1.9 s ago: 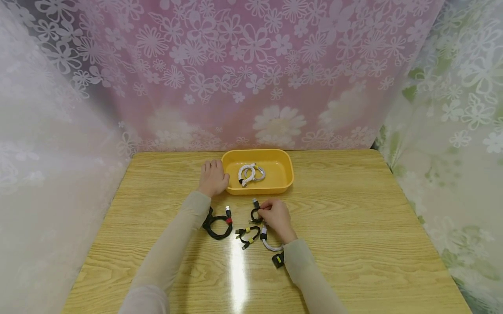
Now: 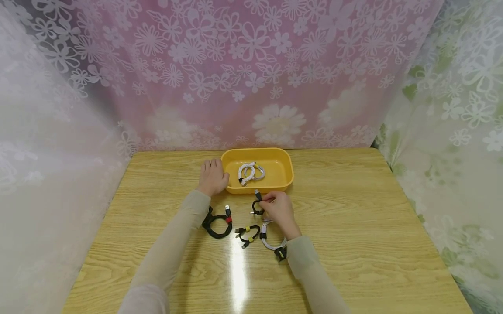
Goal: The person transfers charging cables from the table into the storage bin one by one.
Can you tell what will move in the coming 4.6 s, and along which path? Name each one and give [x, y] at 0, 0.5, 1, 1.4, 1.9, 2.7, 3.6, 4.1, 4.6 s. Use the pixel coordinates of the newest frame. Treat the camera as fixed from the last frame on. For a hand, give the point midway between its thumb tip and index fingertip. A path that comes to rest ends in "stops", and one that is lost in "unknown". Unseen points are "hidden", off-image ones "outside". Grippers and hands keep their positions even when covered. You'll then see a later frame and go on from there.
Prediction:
small black cable with red tie: [258, 205] [258, 203] [259, 201] [259, 198] [259, 195] [261, 184] [260, 175] stops
right hand: [267, 202] [267, 200] [267, 196] [267, 194] [268, 191] [269, 180] [268, 172] stops

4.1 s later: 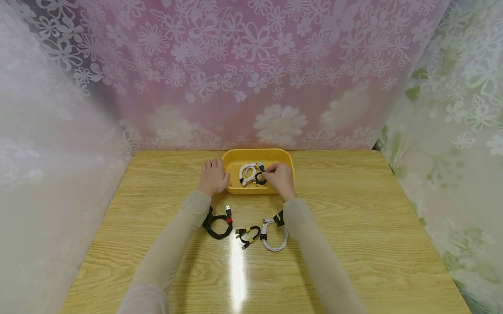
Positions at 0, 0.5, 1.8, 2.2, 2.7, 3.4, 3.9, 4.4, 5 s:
right hand: [269, 174] [267, 175] [268, 177] [269, 176] [270, 173] [272, 167] [273, 170] [271, 177] [267, 191]

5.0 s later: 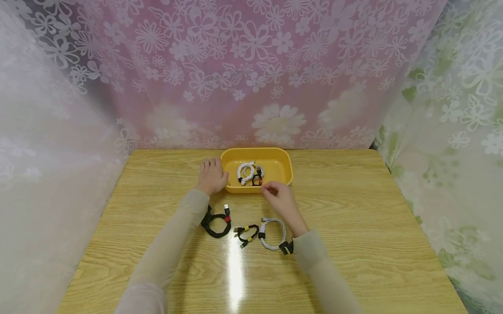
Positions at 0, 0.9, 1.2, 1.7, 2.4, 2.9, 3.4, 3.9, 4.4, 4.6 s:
black cable with yellow ties: [248, 234] [248, 234] [248, 234] [247, 234] [247, 236] [246, 235] [246, 233] [247, 230] [248, 226] [249, 223]
right hand: [266, 190] [258, 219] [258, 222] [258, 226] [258, 227] [258, 225] [257, 223] [258, 221] [260, 217] [262, 214]

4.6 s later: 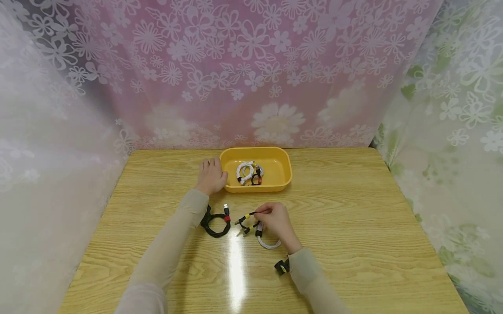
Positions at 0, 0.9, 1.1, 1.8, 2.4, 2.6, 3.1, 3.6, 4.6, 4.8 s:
black cable with yellow ties: [248, 222] [257, 199] [257, 195] [260, 175] [260, 166] [260, 166] [261, 169] [262, 172] stops
right hand: [261, 214] [270, 192] [270, 188] [272, 169] [271, 162] [271, 162] [273, 167] [275, 167] [274, 174] [274, 174]

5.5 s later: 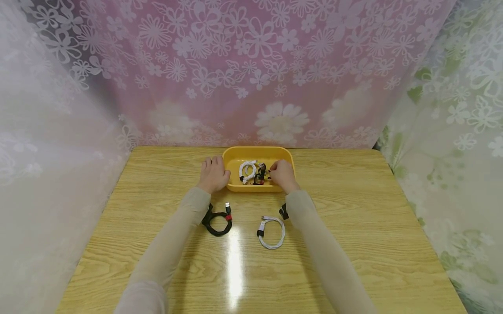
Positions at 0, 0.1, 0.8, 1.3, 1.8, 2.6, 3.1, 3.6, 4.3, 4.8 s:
right hand: [276, 171] [276, 171] [277, 166] [282, 178] [287, 200] [286, 219] [285, 222] [285, 221] [284, 219] [283, 213]

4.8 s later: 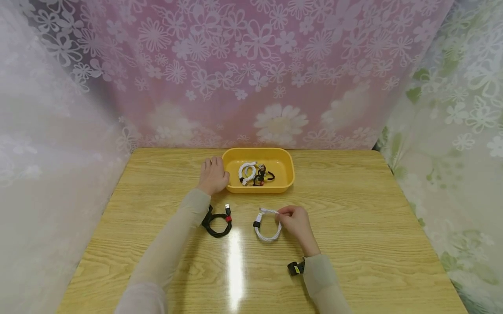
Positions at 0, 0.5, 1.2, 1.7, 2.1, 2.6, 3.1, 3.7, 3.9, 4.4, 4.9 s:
large white cable coil with black strap: [268, 225] [265, 218] [261, 205] [256, 194] [253, 183] [248, 174] [244, 172] stops
right hand: [282, 215] [280, 207] [276, 195] [272, 185] [267, 175] [263, 167] [259, 164] stops

